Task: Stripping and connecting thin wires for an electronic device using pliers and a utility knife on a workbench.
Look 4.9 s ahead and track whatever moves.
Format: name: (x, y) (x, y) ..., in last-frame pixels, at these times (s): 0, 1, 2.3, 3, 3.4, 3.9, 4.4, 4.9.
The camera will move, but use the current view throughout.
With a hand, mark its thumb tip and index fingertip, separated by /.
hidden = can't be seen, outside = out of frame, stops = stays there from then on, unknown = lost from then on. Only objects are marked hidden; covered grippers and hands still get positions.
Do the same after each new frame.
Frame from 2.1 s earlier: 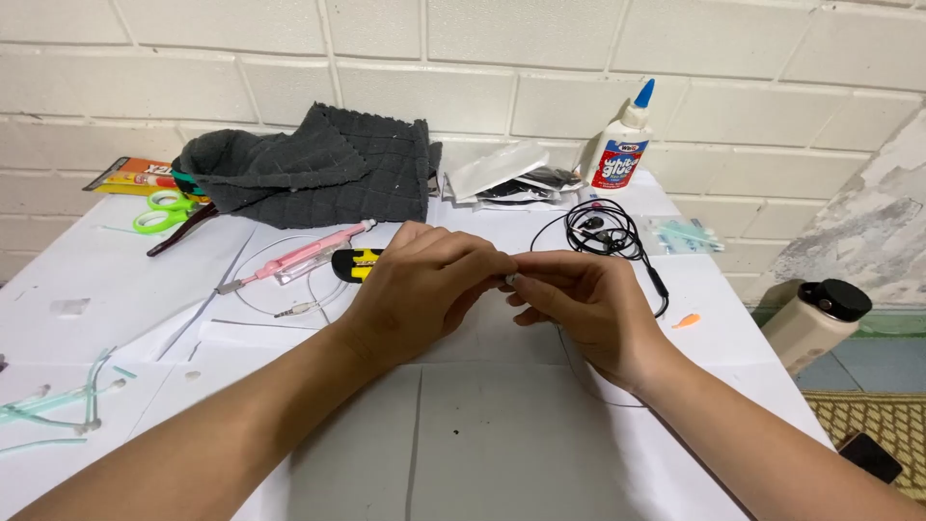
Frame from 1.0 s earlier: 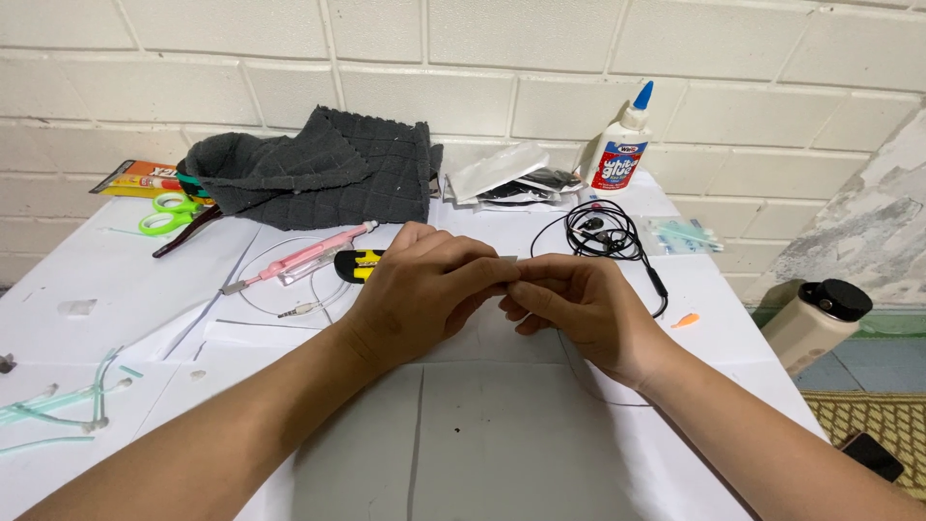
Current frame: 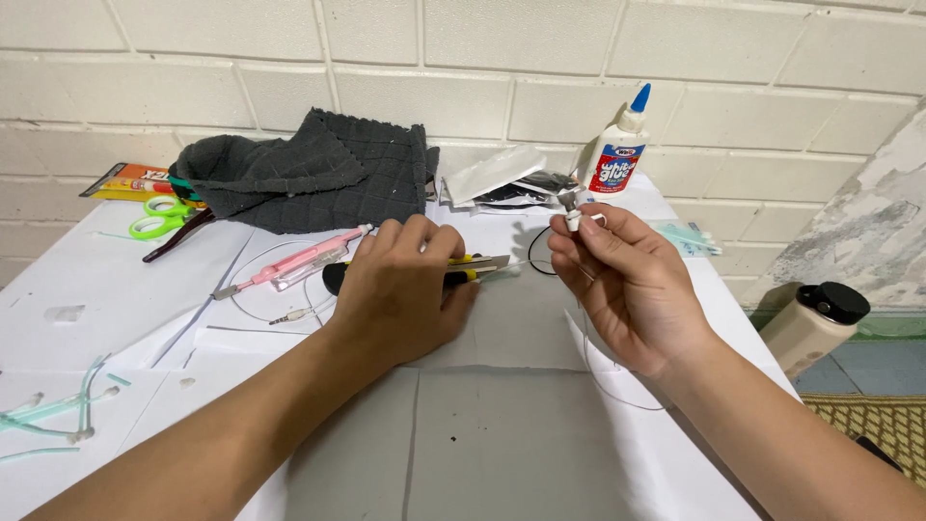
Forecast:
yellow and black utility knife: (417, 272) (482, 265) (479, 271) (476, 273) (479, 273) (474, 268) stops
white wired earphones: (572, 219) (566, 229) (559, 237) (559, 239) (570, 229) (560, 234) stops
left hand: (467, 289)/(454, 258) (490, 278)/(512, 240) (492, 283)/(526, 254) (492, 283)/(526, 255) (493, 286)/(527, 254) (489, 278)/(521, 248) stops
right hand: (589, 225)/(577, 212) (583, 227)/(570, 217) (575, 235)/(562, 219) (574, 235)/(563, 209) (587, 218)/(571, 204) (575, 228)/(567, 219) stops

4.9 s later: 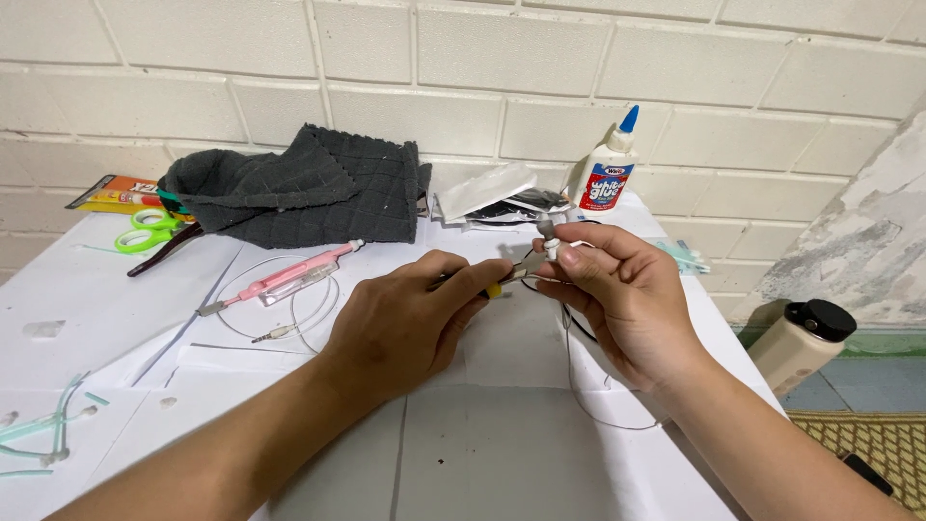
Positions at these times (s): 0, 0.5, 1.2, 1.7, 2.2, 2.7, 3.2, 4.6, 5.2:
yellow and black utility knife: (463, 287) (462, 287) (464, 285) (465, 289) (464, 290) (442, 281) (470, 291) (466, 286) (469, 293)
left hand: (478, 295)/(507, 264) (476, 294)/(504, 262) (475, 288)/(493, 252) (477, 293)/(497, 258) (478, 293)/(495, 260) (473, 284)/(479, 237) (481, 303)/(497, 239) (474, 295)/(488, 234) (477, 303)/(495, 243)
right hand: (565, 254)/(560, 234) (560, 257)/(554, 239) (555, 257)/(556, 243) (561, 254)/(560, 237) (554, 259)/(557, 238) (551, 266)/(551, 241) (554, 275)/(556, 243) (568, 262)/(571, 226) (561, 263)/(568, 221)

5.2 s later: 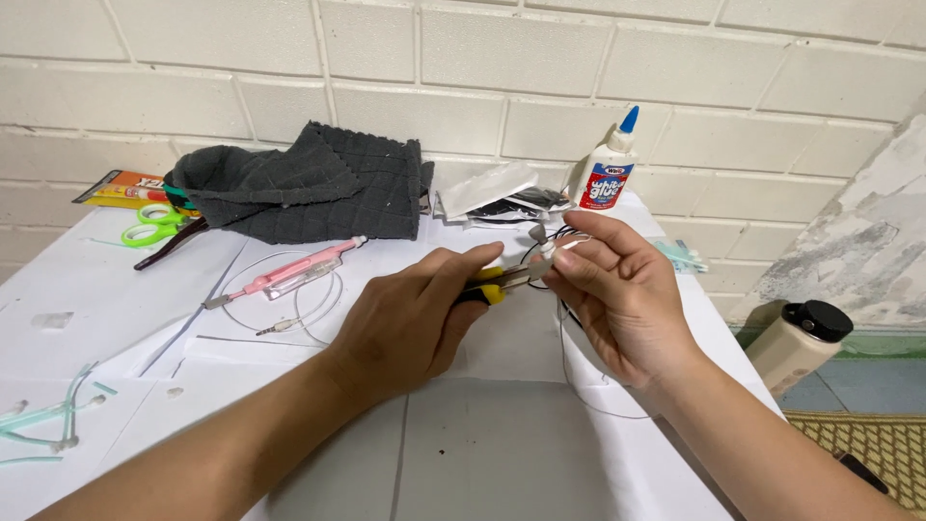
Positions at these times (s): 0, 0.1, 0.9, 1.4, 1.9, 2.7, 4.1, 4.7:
yellow and black utility knife: (472, 289) (476, 294) (475, 294) (477, 293) (474, 290) (471, 288) (449, 268) (425, 298)
white wired earphones: (548, 250) (545, 255) (535, 261) (537, 258) (547, 253) (547, 255) (559, 248) (557, 275)
left hand: (479, 299)/(497, 241) (486, 302)/(503, 249) (489, 306)/(503, 252) (492, 304)/(499, 256) (491, 300)/(497, 254) (482, 295)/(497, 251) (467, 273)/(471, 227) (468, 297)/(469, 276)
right hand: (562, 261)/(569, 220) (559, 263)/(565, 220) (552, 277)/(555, 221) (555, 274)/(560, 220) (563, 264)/(569, 219) (561, 264)/(570, 221) (574, 258)/(581, 218) (572, 276)/(566, 260)

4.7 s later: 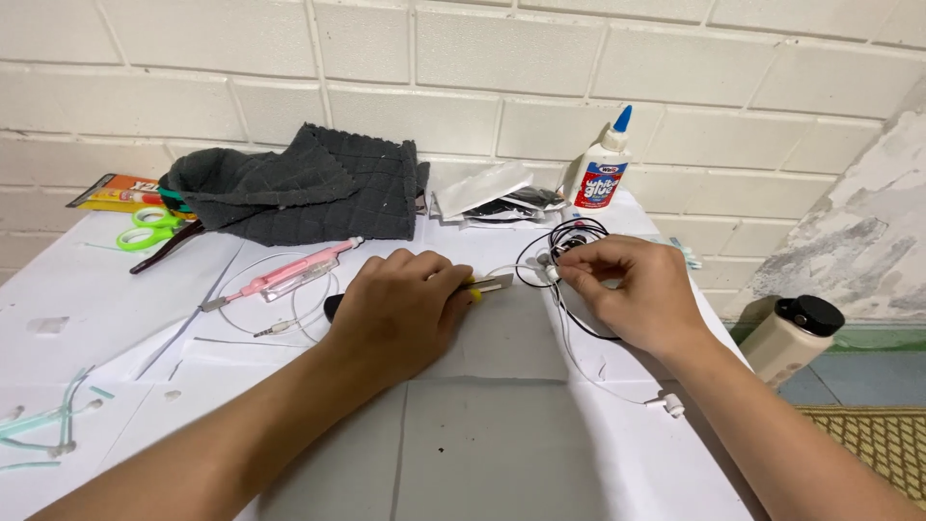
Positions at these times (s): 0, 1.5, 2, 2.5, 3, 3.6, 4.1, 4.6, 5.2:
yellow and black utility knife: (422, 297) (415, 301) (415, 301) (415, 301) (415, 301) (419, 300) (446, 305) stops
white wired earphones: (553, 272) (570, 324) (570, 324) (570, 324) (570, 324) (560, 294) (555, 247) (526, 264) (529, 267)
right hand: (568, 274)/(561, 258) (639, 319)/(626, 317) (559, 290)/(555, 296) (554, 277)/(549, 288) (604, 261)/(585, 248) (570, 297)/(556, 288) (563, 258)/(555, 236) (540, 283)/(539, 248) (536, 289)/(536, 249)

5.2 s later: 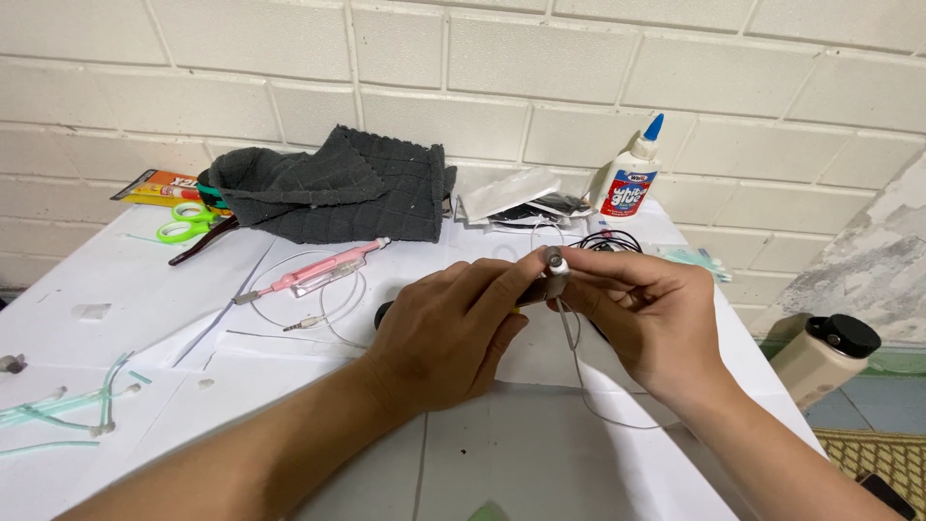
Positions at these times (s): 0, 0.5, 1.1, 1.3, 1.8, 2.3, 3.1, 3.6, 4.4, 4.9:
right hand: (560, 292)/(561, 252) (552, 306)/(563, 254) (551, 311)/(563, 262) (553, 312)/(566, 265) (561, 302)/(567, 259) (567, 299)/(565, 259) (574, 278)/(559, 253) (566, 289)/(559, 257) (582, 285)/(569, 263) (583, 280)/(578, 247)

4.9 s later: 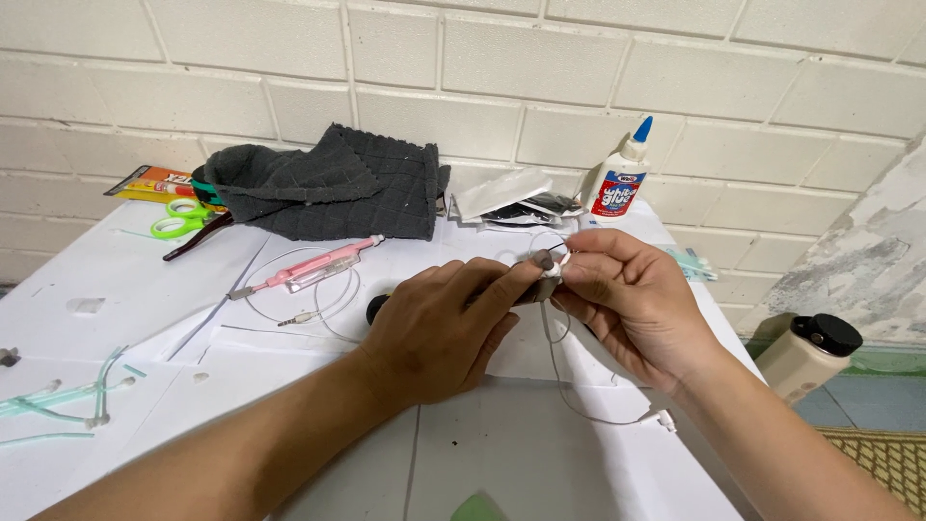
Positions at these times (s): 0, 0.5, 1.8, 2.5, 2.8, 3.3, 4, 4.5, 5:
right hand: (574, 278)/(569, 246) (573, 270)/(566, 246) (568, 268)/(559, 255) (571, 266)/(563, 255) (572, 271)/(564, 259) (592, 266)/(573, 262) (572, 285)/(559, 266) (557, 301)/(560, 255) (550, 310)/(564, 250)

